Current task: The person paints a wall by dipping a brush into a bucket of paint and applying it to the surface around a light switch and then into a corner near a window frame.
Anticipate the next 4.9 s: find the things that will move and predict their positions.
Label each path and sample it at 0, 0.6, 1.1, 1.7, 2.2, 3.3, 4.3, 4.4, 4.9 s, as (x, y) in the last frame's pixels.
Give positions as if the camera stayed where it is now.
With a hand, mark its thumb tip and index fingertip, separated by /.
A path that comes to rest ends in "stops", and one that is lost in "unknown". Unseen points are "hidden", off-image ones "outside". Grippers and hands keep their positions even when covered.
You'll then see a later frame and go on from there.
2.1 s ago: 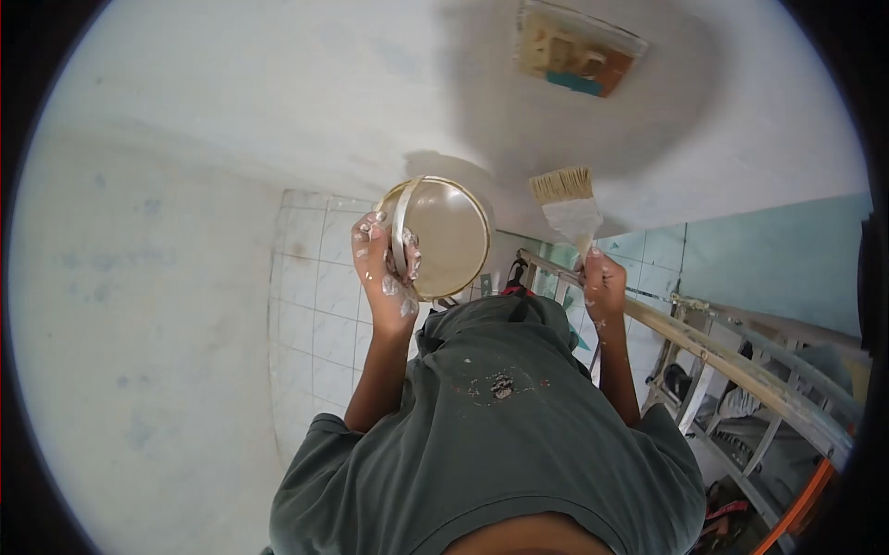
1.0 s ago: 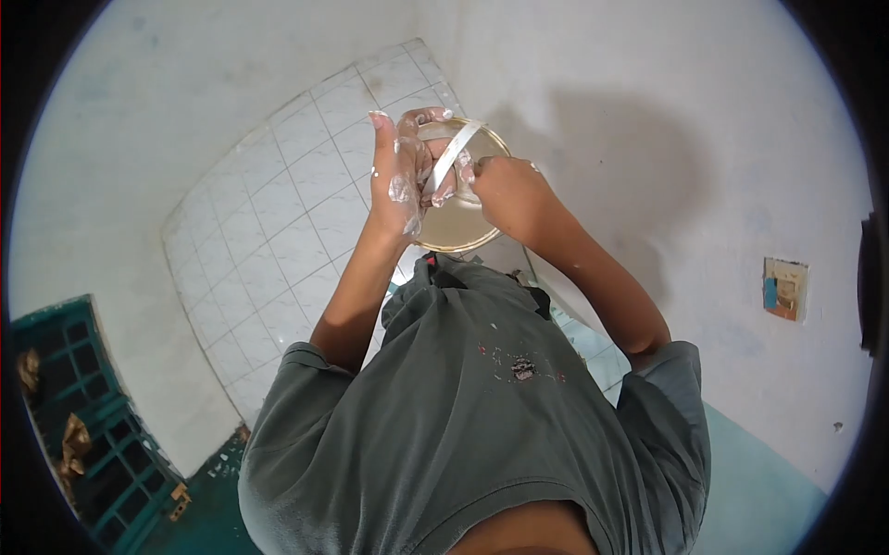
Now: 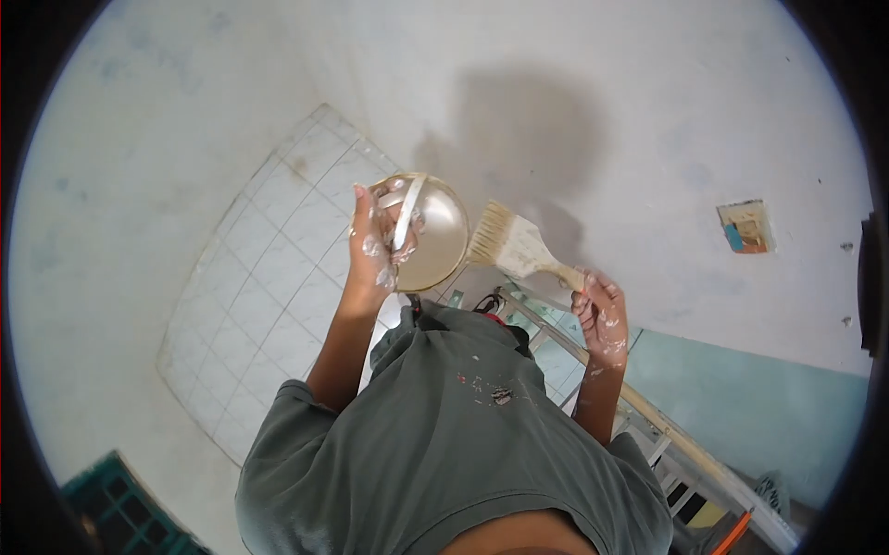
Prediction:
small paint bucket with handle: (418, 232) (461, 250) (465, 252) (486, 253) (472, 252) (464, 241) (481, 262) (485, 266) (483, 273)
wide paintbrush: (520, 250) (642, 260) (666, 277) (676, 264) (669, 253) (621, 212) (779, 326) (768, 316) (716, 328)
left hand: (351, 181)/(403, 184) (411, 193)/(427, 194) (417, 192)/(427, 192) (420, 197)/(432, 200) (419, 195)/(431, 200) (402, 196)/(419, 199) (422, 200)/(433, 209) (423, 199)/(431, 204) (440, 207)/(449, 215)
right hand: (583, 279)/(573, 271) (623, 316)/(606, 316) (639, 308)/(624, 304) (644, 284)/(629, 282) (637, 268)/(620, 269) (603, 256)/(590, 259) (759, 368)/(749, 376) (749, 361)/(740, 367) (713, 367)/(718, 372)

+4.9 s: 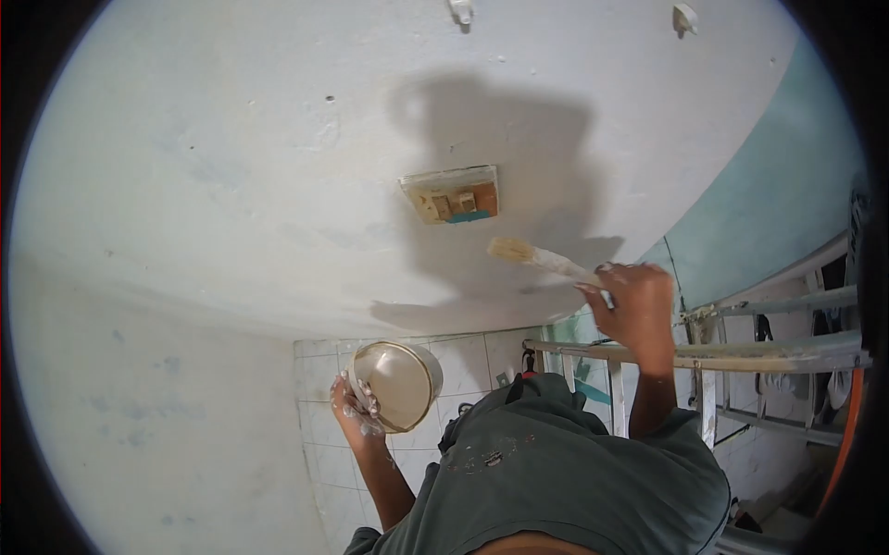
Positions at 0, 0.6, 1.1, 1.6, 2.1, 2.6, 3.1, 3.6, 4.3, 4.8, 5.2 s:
small paint bucket with handle: (394, 386) (397, 384) (368, 392) (354, 381) (354, 377) (370, 379) (374, 385) (376, 366) (380, 375) (380, 369) (368, 361)
wide paintbrush: (549, 261) (395, 161) (361, 188) (345, 182) (418, 151) (363, 154) (399, 229) (473, 307) (507, 296) (524, 261) (516, 315)
left hand: (338, 378)/(350, 376) (332, 383)/(344, 379) (327, 379)/(328, 376) (307, 365)/(302, 353) (323, 353)/(319, 341) (332, 358)/(331, 350) (339, 360)/(339, 355) (342, 358)/(342, 358) (350, 362)/(351, 362) (345, 359)/(347, 356) (338, 356)/(344, 355)
right hand: (588, 282)/(605, 275) (474, 152)/(494, 128) (447, 193)/(459, 196) (492, 223)/(490, 262) (579, 95)/(575, 97) (461, 177)/(458, 158) (428, 279)/(432, 284) (474, 315)/(476, 332) (506, 304)/(504, 321) (520, 290)/(518, 307) (519, 315)/(523, 330)

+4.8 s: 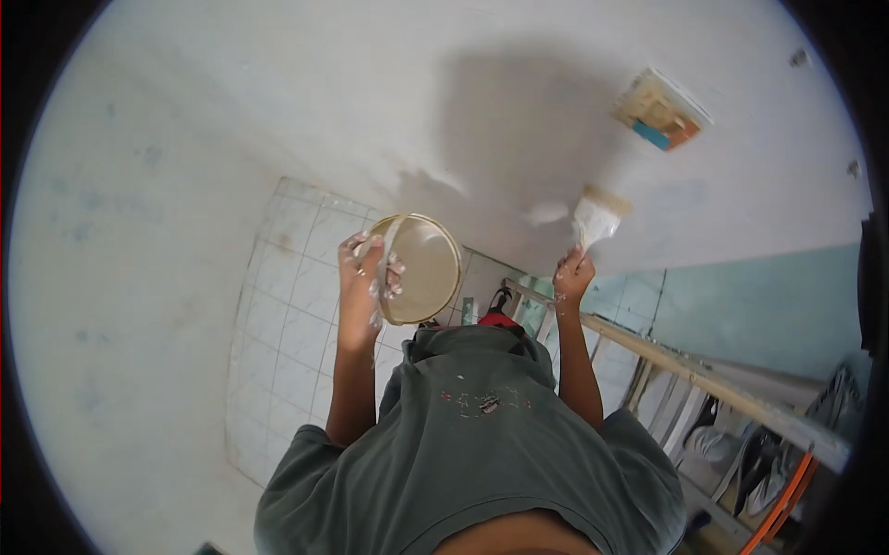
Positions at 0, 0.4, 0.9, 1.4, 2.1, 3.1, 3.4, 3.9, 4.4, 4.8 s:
small paint bucket with handle: (414, 268) (404, 253) (389, 233) (381, 284) (386, 330) (230, 440) (216, 429) (200, 431) (174, 439) (148, 437)
wide paintbrush: (596, 221) (536, 259) (469, 166) (436, 186) (395, 295) (263, 423) hidden hidden hidden (152, 418)
left hand: (377, 240)/(373, 235) (369, 233)/(370, 232) (352, 251)/(357, 232) (349, 281)/(356, 274) (356, 343)/(363, 336) (215, 448)/(219, 441) (206, 439)/(205, 429) (192, 436)/(187, 425) (167, 438)/(165, 436) (137, 442)/(138, 433)
right hand: (577, 245)/(566, 260) (538, 261)/(536, 277) (493, 190)/(504, 210) (467, 188)/(485, 197) (427, 250)/(418, 250) (268, 409)/(267, 409) (240, 411)/(241, 407) (216, 410)/(219, 408) (198, 412)/(200, 412) (156, 409)/(157, 409)

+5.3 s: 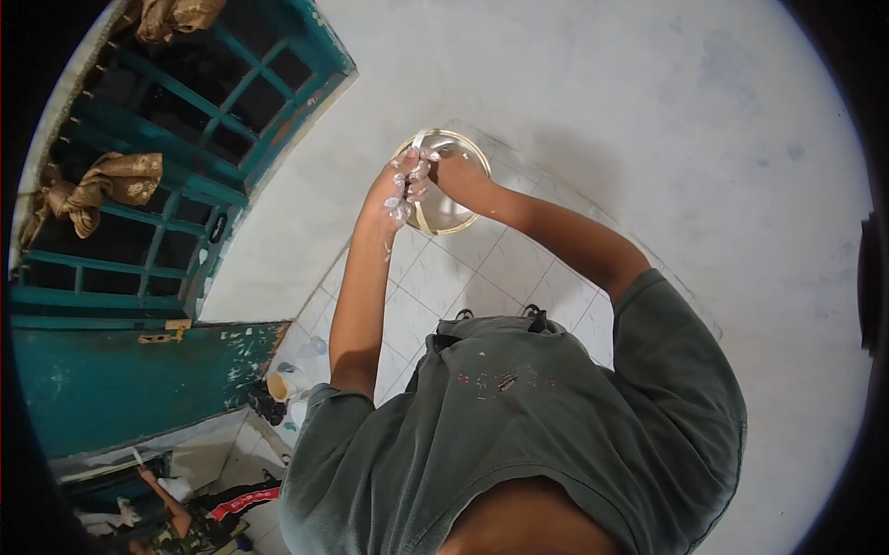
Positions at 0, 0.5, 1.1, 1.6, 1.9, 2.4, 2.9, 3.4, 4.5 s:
small paint bucket with handle: (443, 185) (445, 194) (429, 190) (415, 203) (379, 180) (370, 98) (348, 41) (342, 38) (361, 39)
wide paintbrush: (435, 165) (447, 177) (465, 194) (453, 176) (424, 151) (413, 38) outside outside outside
left hand: (415, 146)/(431, 160) (417, 152)/(434, 163) (403, 164)/(418, 176) (386, 183)/(398, 193) (361, 168)/(371, 177) (346, 92)/(355, 96) (328, 40)/(338, 43) (328, 37)/(338, 40) (342, 40)/(352, 41)
right hand: (442, 178)/(440, 173) (439, 203)/(436, 198) (495, 192)/(501, 203) (512, 186)/(507, 197) (465, 176)/(461, 177) (423, 68)/(416, 64) outside outside outside

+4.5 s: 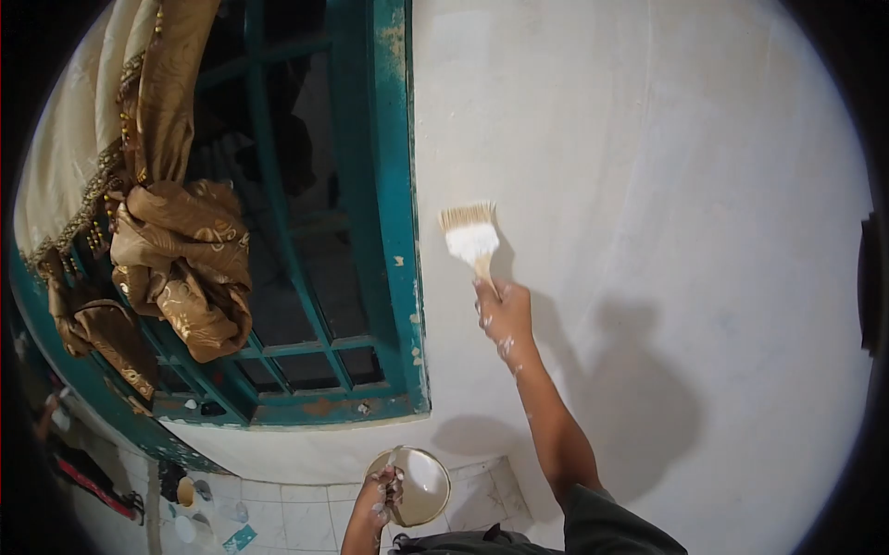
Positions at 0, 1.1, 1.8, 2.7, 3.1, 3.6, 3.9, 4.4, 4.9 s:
small paint bucket with handle: (411, 486) (398, 477) (385, 480) (396, 476) (401, 480) (398, 490) (392, 491) (407, 485) (397, 472)
wide paintbrush: (472, 240) (465, 268) (445, 382) (473, 204) (460, 153) (481, 153) (470, 358) (493, 89) (463, 381)
left hand: (390, 464)/(399, 477) (379, 456)/(387, 471) (371, 457)/(380, 473) (379, 454)/(386, 469) (389, 453)/(395, 468) (383, 465)/(389, 479) (380, 465)/(386, 479) (387, 457)/(395, 472) (380, 450)/(391, 465)
right hand: (481, 278)/(478, 293) (478, 293)/(487, 308) (453, 395)/(453, 407) (485, 244)/(482, 254) (482, 177)/(484, 191) (491, 199)/(493, 209) (475, 374)/(475, 385) (508, 113)/(514, 135) (464, 400)/(466, 415)

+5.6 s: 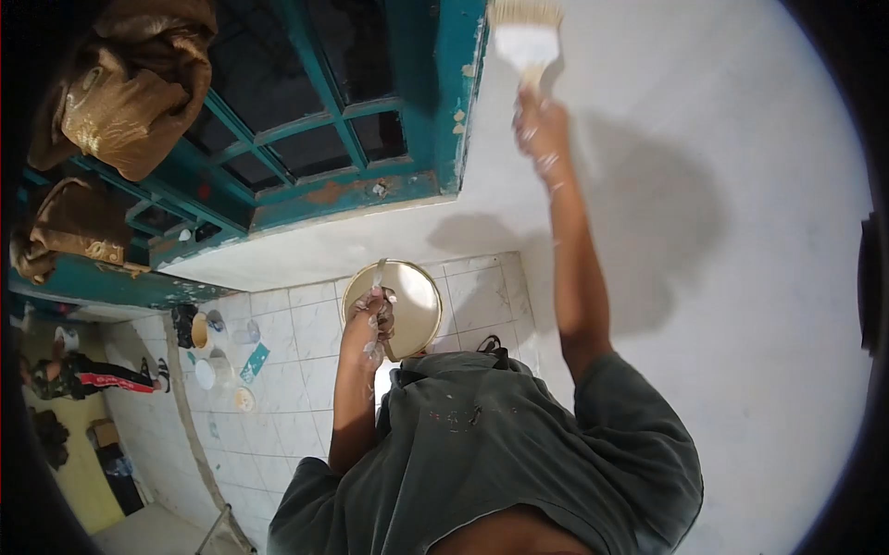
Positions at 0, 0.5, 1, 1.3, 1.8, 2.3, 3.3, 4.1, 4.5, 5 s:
small paint bucket with handle: (394, 309) (375, 290) (390, 301) (410, 288) (422, 312) (409, 300) (416, 305) (456, 312) (447, 317) (490, 281)
wide paintbrush: (526, 43) (479, 198) hidden outside (541, 156) (587, 27) hidden (594, 142) (578, 151) (692, 34)
left hand: (378, 286)/(390, 300) (342, 279)/(360, 294) (354, 272)/(366, 283) (375, 266)/(388, 280) (393, 270)/(404, 292) (383, 269)/(394, 288) (384, 267)/(398, 290) (432, 278)/(439, 302) (412, 293)/(422, 313) (460, 253)/(468, 271)
right hand: (523, 90)/(520, 116) (476, 218)/(474, 232) outside/(696, 21) outside/(673, 15) (541, 178)/(540, 205) (581, 74)/(579, 107) unknown

